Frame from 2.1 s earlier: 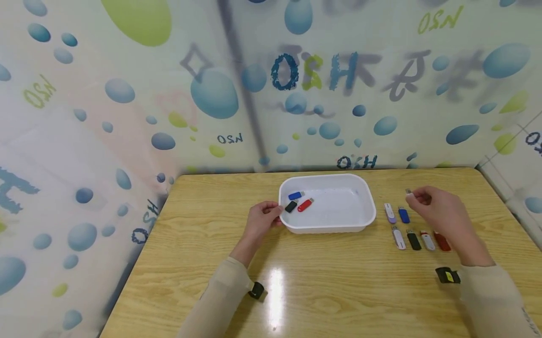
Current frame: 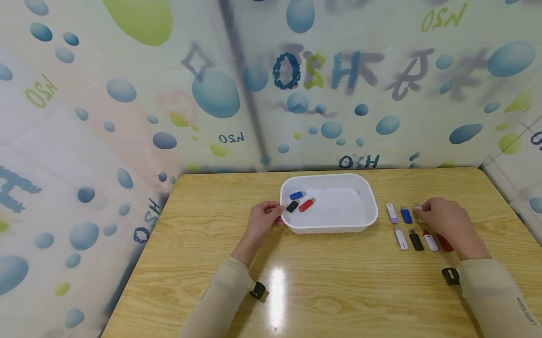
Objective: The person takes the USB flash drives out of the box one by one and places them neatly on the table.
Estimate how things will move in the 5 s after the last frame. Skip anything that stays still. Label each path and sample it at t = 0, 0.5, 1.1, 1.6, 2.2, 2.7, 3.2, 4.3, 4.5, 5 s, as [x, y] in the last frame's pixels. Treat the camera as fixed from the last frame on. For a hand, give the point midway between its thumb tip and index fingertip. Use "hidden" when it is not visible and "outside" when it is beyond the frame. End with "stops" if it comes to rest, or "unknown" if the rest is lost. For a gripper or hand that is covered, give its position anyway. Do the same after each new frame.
right hand: [416, 217] [415, 220] [417, 221] [414, 198] [385, 196] [352, 199] [322, 202] [299, 210] [301, 211] [305, 208]

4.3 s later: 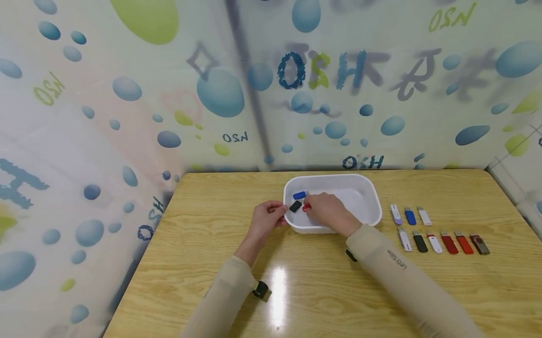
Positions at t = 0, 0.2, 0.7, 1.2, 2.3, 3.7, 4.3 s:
red USB flash drive: [307, 207] [309, 206] hidden hidden [314, 202] [354, 186] [384, 185]
right hand: [302, 209] [304, 211] [308, 208] [309, 210] [313, 210] [350, 192] [379, 190]

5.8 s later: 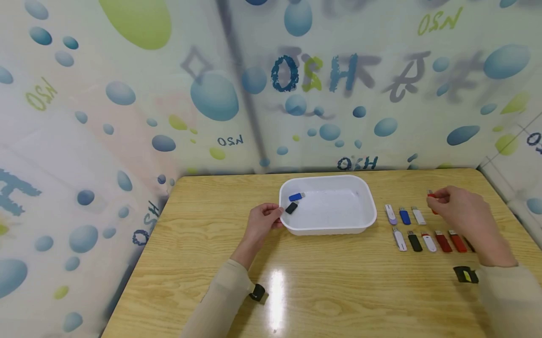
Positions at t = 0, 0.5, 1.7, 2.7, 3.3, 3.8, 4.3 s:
red USB flash drive: [433, 201] [437, 205] hidden [432, 216] stops

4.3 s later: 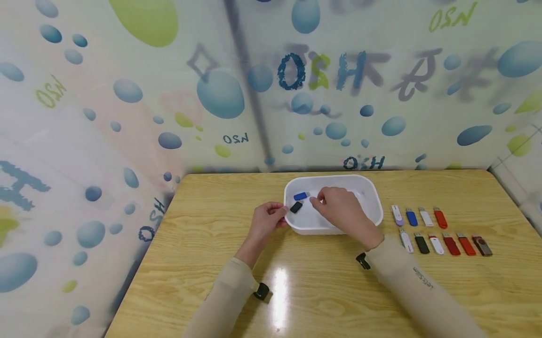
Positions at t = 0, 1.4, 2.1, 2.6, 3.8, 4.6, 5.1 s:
black USB flash drive: [296, 207] [296, 206] [298, 206] [299, 206] [333, 193] [363, 188] [386, 189]
right hand: [312, 203] [292, 210] [295, 208] [297, 209] [326, 197] [357, 192] [378, 192]

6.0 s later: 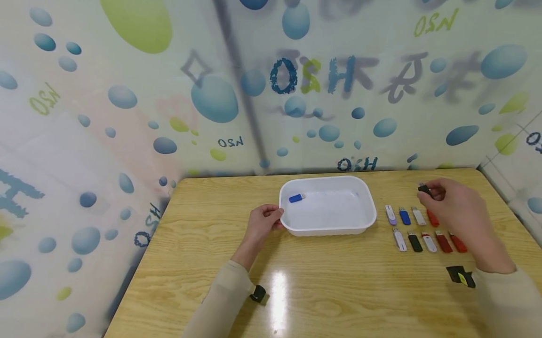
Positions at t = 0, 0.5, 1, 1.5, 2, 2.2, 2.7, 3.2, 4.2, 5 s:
black USB flash drive: [425, 190] [442, 194] [451, 199] [453, 204] [448, 208] [447, 209] [446, 212] hidden hidden [447, 218]
right hand: [419, 193] [441, 198] [451, 203] [453, 210] [449, 213] [446, 214] [444, 222] unknown

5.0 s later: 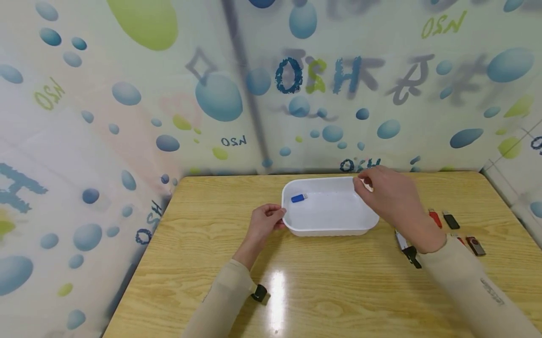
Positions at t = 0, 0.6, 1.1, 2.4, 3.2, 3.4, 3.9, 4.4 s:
blue USB flash drive: [298, 198] [298, 198] [298, 198] [296, 200] [297, 203] [300, 203] [307, 191] [331, 193]
right hand: [354, 184] [307, 188] [291, 195] [295, 201] [296, 201] [298, 202] [305, 195] [328, 197]

